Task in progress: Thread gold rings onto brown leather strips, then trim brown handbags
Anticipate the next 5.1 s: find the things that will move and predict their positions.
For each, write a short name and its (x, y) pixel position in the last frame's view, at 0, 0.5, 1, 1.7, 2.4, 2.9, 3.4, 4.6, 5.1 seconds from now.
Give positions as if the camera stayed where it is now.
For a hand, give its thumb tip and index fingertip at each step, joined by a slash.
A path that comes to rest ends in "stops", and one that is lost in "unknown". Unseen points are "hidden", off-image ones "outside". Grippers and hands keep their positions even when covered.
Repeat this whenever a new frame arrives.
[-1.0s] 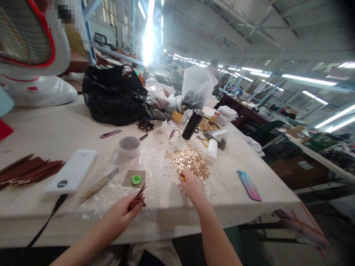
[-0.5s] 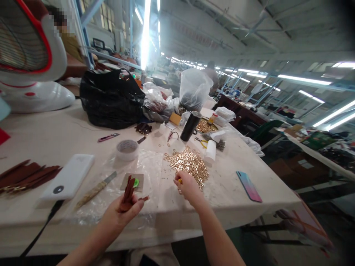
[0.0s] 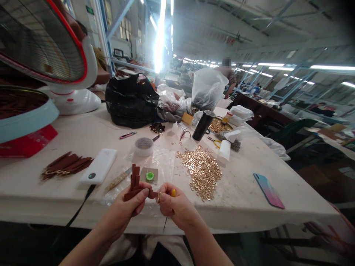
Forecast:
yellow-handled awl: (172, 194) (168, 200) (165, 201) (162, 207) (163, 202) (163, 202) (174, 177) (169, 178) (161, 197)
bunch of brown leather strips: (135, 180) (132, 181) (132, 182) (132, 180) (142, 201) (141, 195) (129, 180) (132, 181) (131, 189)
brown leather strip: (136, 194) (131, 198) (130, 196) (133, 186) (151, 192) (159, 188) (146, 178) (149, 176) (152, 185)
gold ring: (158, 197) (153, 198) (150, 195) (147, 196) (149, 206) hidden hidden hidden hidden
left hand: (148, 190)/(147, 188) (148, 192)/(145, 192) (148, 195)/(145, 199) (146, 193)/(140, 200) (150, 206)/(154, 200) (152, 202)/(151, 199) (140, 187)/(136, 187) (143, 188)/(139, 188) (144, 200)/(136, 198)
right hand: (160, 197)/(164, 196) (153, 197)/(155, 201) (151, 198)/(153, 203) (148, 205)/(147, 200) (150, 205)/(152, 197) (151, 197)/(149, 199) (178, 163)/(170, 170) (176, 163)/(168, 172) (147, 189)/(146, 188)

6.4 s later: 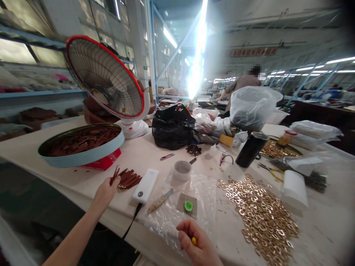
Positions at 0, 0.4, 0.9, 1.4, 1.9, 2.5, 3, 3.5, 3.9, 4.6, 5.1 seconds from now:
yellow-handled awl: (194, 241) (190, 243) (225, 259) (253, 234) (253, 230) (226, 237) (219, 243) (215, 241) (215, 254) (210, 247) (212, 245)
bunch of brown leather strips: (114, 176) (165, 188) (192, 231) (180, 206) (184, 215) (191, 227) (182, 207) (183, 210) (180, 210) (185, 239) (185, 236)
brown leather strip: hidden (174, 212) (199, 232) (179, 215) (178, 227) (196, 229) (178, 220) (179, 225) (178, 216) (195, 221) (204, 222)
gold ring: hidden hidden hidden hidden hidden (205, 222) (201, 229) (199, 230) (194, 235) hidden hidden
left hand: (123, 177)/(120, 181) (175, 196)/(178, 200) (193, 238)/(195, 227) (192, 224)/(189, 224) (200, 236)/(194, 232) (204, 228)/(201, 230) (200, 223)/(196, 227) (199, 230)/(193, 232) (193, 230)/(184, 238) (196, 240)/(196, 248) (195, 241)/(193, 245)
right hand: (179, 232)/(178, 231) (176, 234)/(176, 244) (211, 251)/(214, 265) (252, 230)/(248, 228) (252, 230)/(252, 230) (205, 226)/(208, 229) (202, 232)/(204, 237) (199, 231)/(202, 238) (196, 244)/(194, 237) (197, 239)/(199, 239) (197, 235)/(194, 233)

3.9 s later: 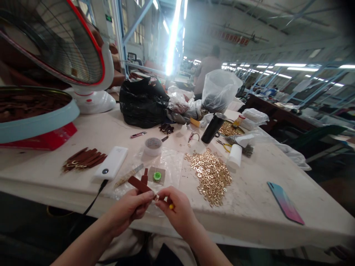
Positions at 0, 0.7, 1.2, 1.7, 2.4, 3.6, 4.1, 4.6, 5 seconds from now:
yellow-handled awl: (171, 207) (169, 203) (170, 201) (168, 196) (175, 172) (181, 188) (169, 195) (157, 196) (161, 199)
bunch of brown leather strips: (144, 180) (147, 202) (148, 200) (146, 190) (134, 177) (143, 183) (144, 189) (126, 186) (68, 160)
brown leather strip: (141, 185) (158, 187) (166, 186) (162, 183) (145, 173) (157, 179) (162, 182) (143, 178) (77, 155)
left hand: (154, 193)/(146, 202) (157, 201)/(157, 207) (156, 201)/(155, 205) (156, 194)/(154, 196) (144, 182)/(140, 184) (154, 190)/(151, 193) (155, 196)/(152, 197) (130, 185)/(130, 186) (84, 157)/(79, 163)
right hand: (157, 203)/(155, 199) (158, 200)/(160, 199) (158, 196)/(156, 196) (161, 187)/(156, 191) (171, 164)/(168, 171) (184, 174)/(177, 176) (153, 195)/(153, 194) (143, 193)/(146, 192) (145, 195)/(146, 197)

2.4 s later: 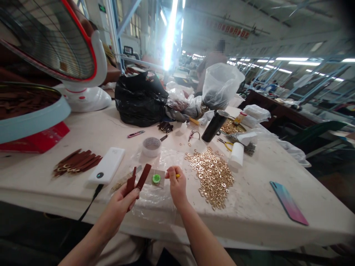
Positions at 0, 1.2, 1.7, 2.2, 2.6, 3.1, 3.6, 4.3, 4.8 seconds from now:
yellow-handled awl: (176, 176) (183, 196) (170, 203) (157, 205) (161, 208) (162, 212) (171, 228) (204, 188) (184, 204)
bunch of brown leather strips: (131, 183) (141, 191) (142, 198) (122, 193) (57, 166) (131, 171) (158, 186) (156, 191) (156, 203)
brown leather strip: (144, 177) (156, 185) (162, 189) (141, 183) (67, 160) hidden hidden hidden hidden
brown leather strip: hidden hidden hidden hidden hidden (138, 189) (151, 192) (147, 200) (154, 209)
left hand: (142, 188)/(138, 190) (153, 199)/(150, 201) (154, 206)/(151, 205) (127, 193)/(127, 193) (75, 162)/(70, 168) (145, 183)/(146, 183) (168, 200)/(161, 206) (167, 204)/(163, 205) (168, 207)/(168, 203)
right hand: (172, 167)/(169, 174) (187, 180)/(178, 182) (152, 204)/(152, 202) (141, 203)/(145, 200) (143, 204)/(145, 205) (149, 208)/(152, 215) (166, 218)/(165, 215) (205, 189)/(203, 188) (172, 200)/(168, 197)

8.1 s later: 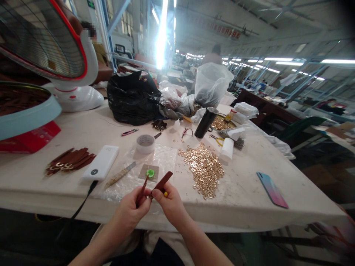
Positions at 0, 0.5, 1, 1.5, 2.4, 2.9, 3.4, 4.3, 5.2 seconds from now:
yellow-handled awl: (165, 194) (163, 191) (170, 165) (167, 167) (169, 176) (170, 187) (172, 187) (166, 192) (164, 196)
bunch of brown leather strips: (141, 192) (137, 188) (120, 176) (118, 178) (128, 179) (132, 183) (141, 182) (138, 189) (138, 191)
brown leather strip: (163, 182) (156, 179) (137, 170) (137, 170) (147, 172) (153, 180) (166, 178) (163, 183) (162, 186)
gold ring: (151, 197) hidden hidden hidden hidden hidden (155, 188) (150, 193) (148, 193)
left hand: (154, 199)/(152, 198) (152, 192)/(147, 196) (134, 180)/(128, 183) (134, 181)/(129, 184) (144, 184)/(139, 186) (147, 189)/(142, 188) (155, 191)/(151, 194) (151, 197)/(147, 198) (149, 198)/(145, 199)
right hand: (152, 192)/(152, 192) (154, 183)/(151, 188) (167, 157)/(162, 163) (164, 159)/(160, 165) (184, 161)/(173, 167) (169, 177)/(164, 180) (162, 183)/(160, 190) (149, 195)/(154, 193) (149, 197)/(151, 195)

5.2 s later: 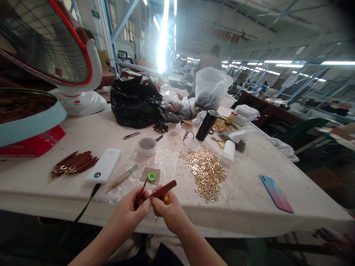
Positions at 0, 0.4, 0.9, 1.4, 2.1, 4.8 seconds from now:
yellow-handled awl: (166, 199) (164, 198) (163, 200) (160, 202) (151, 194) (167, 210)
bunch of brown leather strips: (140, 194) (134, 195) (136, 195) (132, 196) (118, 186) (137, 202)
brown leather strip: (164, 189) (159, 188) (162, 191) (157, 191) (144, 181) (166, 198)
gold ring: (150, 197) (145, 198) (147, 200) (142, 200) (133, 193) hidden
left hand: (151, 201)/(147, 202) (147, 203)/(142, 204) (148, 203)/(144, 204) (142, 205)/(139, 206) (133, 193)/(129, 197) (149, 205)/(146, 211)
right hand: (151, 200)/(153, 198) (147, 202)/(147, 199) (145, 203)/(150, 197) (142, 203)/(146, 200) (135, 198)/(134, 192) (148, 212)/(152, 208)

